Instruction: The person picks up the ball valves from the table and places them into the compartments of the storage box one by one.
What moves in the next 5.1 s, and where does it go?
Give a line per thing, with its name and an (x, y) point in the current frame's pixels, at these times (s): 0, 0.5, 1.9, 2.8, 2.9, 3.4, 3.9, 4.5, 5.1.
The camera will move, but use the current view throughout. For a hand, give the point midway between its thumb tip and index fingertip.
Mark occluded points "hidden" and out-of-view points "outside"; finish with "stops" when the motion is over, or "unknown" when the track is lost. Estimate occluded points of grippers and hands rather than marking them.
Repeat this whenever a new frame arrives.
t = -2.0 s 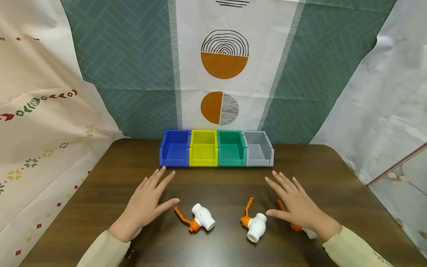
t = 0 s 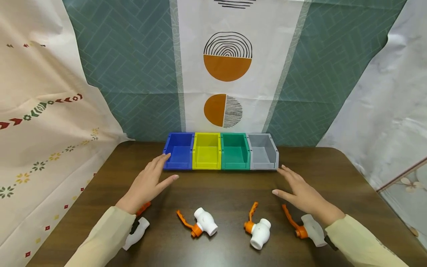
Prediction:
left hand: (171, 165) (166, 160) (160, 155) (162, 156) stops
right hand: (274, 180) (283, 172) (285, 160) (282, 158) (281, 159) (280, 157) (275, 159) stops

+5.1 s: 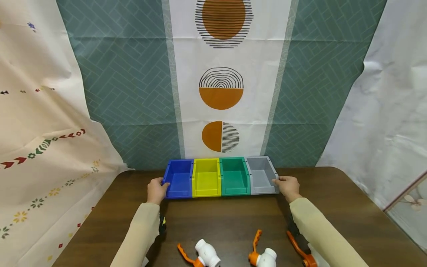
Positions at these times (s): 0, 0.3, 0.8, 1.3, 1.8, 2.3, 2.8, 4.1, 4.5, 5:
four-compartment colored storage box: (221, 177) (221, 177) (221, 178) (221, 179) (221, 180) (222, 181) (221, 182) (223, 185) (222, 187) (223, 189)
left hand: (164, 183) (164, 182) (165, 183) (165, 185) (164, 186) (163, 188) (162, 188) (161, 192) (160, 194) (160, 196)
right hand: (275, 180) (275, 180) (276, 182) (276, 184) (277, 184) (278, 187) (278, 189) (280, 194) (281, 196) (282, 198)

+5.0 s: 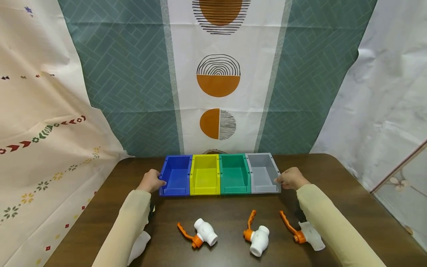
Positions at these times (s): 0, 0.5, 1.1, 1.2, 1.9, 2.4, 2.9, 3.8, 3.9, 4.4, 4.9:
four-compartment colored storage box: (220, 174) (221, 176) (220, 178) (220, 178) (221, 180) (220, 182) stops
left hand: (160, 182) (160, 184) (159, 187) (159, 187) (158, 189) (158, 191) (157, 191) stops
right hand: (276, 182) (278, 184) (279, 186) (279, 187) (279, 187) (280, 191) (280, 193) stops

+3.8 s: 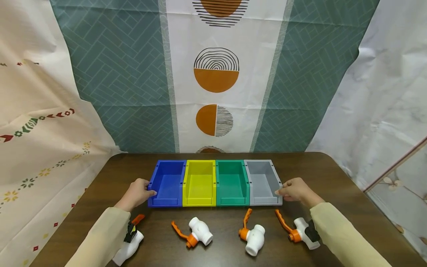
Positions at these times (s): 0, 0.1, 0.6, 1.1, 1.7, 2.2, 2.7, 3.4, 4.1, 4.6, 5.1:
left hand: (151, 193) (151, 193) (151, 192) (151, 193) (151, 194) (152, 194) (151, 192) (141, 188) (146, 207) (148, 223) (146, 231)

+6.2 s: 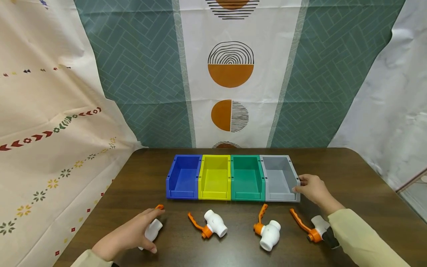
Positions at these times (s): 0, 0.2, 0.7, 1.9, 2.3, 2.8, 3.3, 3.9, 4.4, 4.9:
white ball valve with orange handle: (149, 232) (149, 232) (149, 232) (149, 232) (151, 232) (151, 231) (151, 229) (152, 230) (153, 231) (158, 228)
left hand: (159, 232) (158, 234) (151, 239) (150, 235) (155, 234) (155, 233) (156, 233) (155, 233) (157, 232) (160, 230)

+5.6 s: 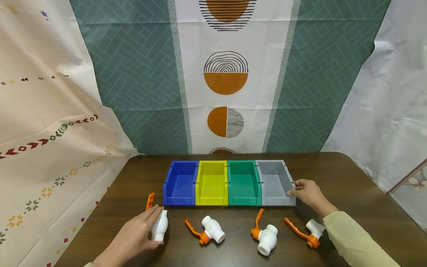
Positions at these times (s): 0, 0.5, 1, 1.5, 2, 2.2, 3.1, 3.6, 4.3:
white ball valve with orange handle: (157, 225) (163, 218) (169, 212) (171, 207) (175, 204) (176, 203) (180, 197) (180, 195) (180, 189)
left hand: (160, 226) (166, 219) (171, 213) (174, 209) (178, 205) (179, 205) (182, 198) (183, 196) (182, 190)

